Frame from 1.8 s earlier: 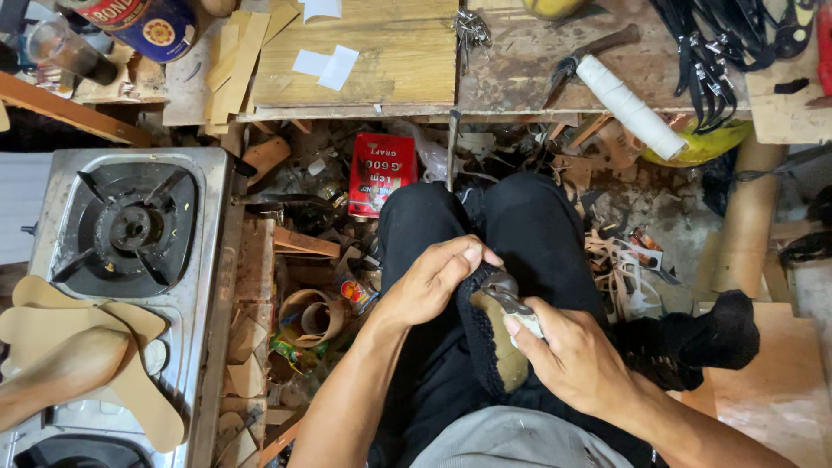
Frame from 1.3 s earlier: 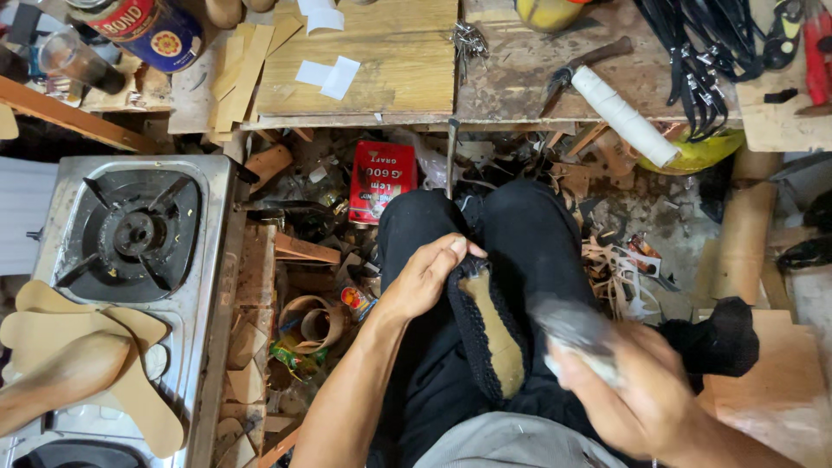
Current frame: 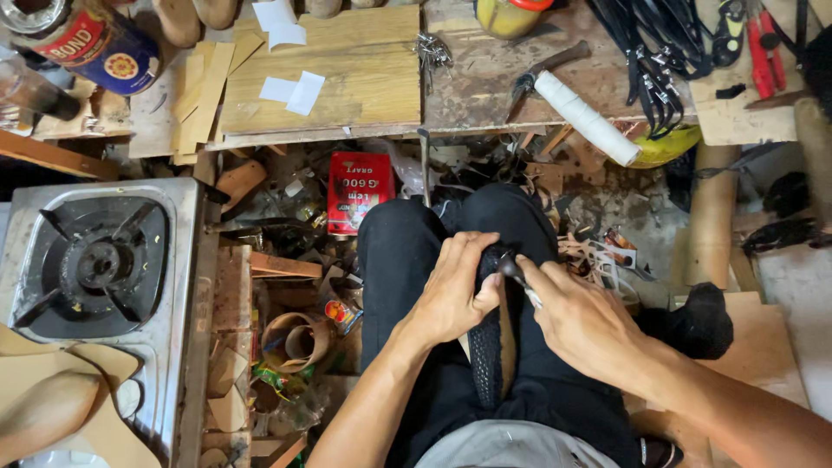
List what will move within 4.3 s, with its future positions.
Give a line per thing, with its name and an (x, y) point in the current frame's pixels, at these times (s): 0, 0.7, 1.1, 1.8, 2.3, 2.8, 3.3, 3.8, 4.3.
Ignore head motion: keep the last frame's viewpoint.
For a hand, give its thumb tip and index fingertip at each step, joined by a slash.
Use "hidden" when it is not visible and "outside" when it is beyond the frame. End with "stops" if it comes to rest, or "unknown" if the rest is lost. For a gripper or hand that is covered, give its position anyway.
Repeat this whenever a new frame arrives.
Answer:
black mesh shoe on a wooden last: (491, 331) (493, 336) (487, 338) (480, 329) (481, 332) (482, 334) (452, 324) (431, 298) (430, 298)
lasting pliers with white-wrapped handles: (528, 289) (530, 297) (508, 309) (568, 329) (514, 304) (520, 317) (487, 309) (461, 283) (443, 298)
left hand: (493, 283)/(491, 236) (490, 282)/(498, 244) (472, 286)/(483, 255) (457, 263)/(474, 246) (450, 243)/(472, 249) (451, 249)/(472, 254) (414, 249)/(431, 242) (411, 277)/(403, 244) (408, 264)/(401, 234)
right hand: (533, 312)/(516, 264) (532, 325)/(517, 274) (518, 325)/(514, 271) (528, 316)/(525, 296) (510, 322)/(521, 313) (510, 323)/(519, 308) (475, 310)/(483, 305) (459, 293)/(445, 256) (453, 296)/(443, 251)

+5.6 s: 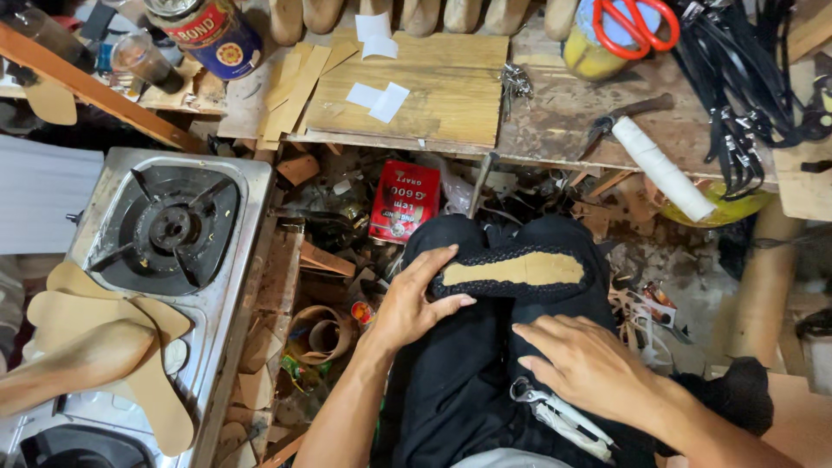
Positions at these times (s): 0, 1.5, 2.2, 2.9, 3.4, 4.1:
hammer with white-wrapped handle: (651, 157) (563, 342) (573, 370) (553, 352) (538, 333) (580, 297)
left hand: (469, 304)/(455, 247) (475, 309)/(450, 256) (477, 307)/(452, 257) (471, 298)/(449, 249) (474, 298)/(448, 250) (481, 303)/(471, 241)
right hand: (540, 357)/(532, 317) (532, 347)/(534, 320) (523, 349)/(529, 324) (516, 346)/(517, 314) (529, 340)/(535, 304) (567, 319)/(582, 286)

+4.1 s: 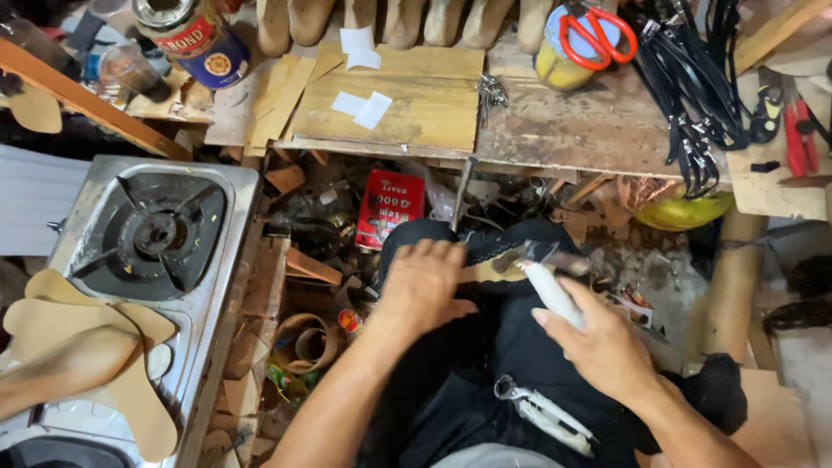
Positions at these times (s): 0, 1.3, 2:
black mesh shoe on a wooden last: (501, 265) (505, 267) (526, 346)
hammer with white-wrapped handle: (558, 298) (557, 320) (633, 348)
left hand: (465, 309)/(454, 248) (480, 308)/(475, 241) (488, 393)/(479, 334)
right hand: (547, 322)/(560, 289) (551, 341)/(560, 315) (611, 358)/(631, 316)

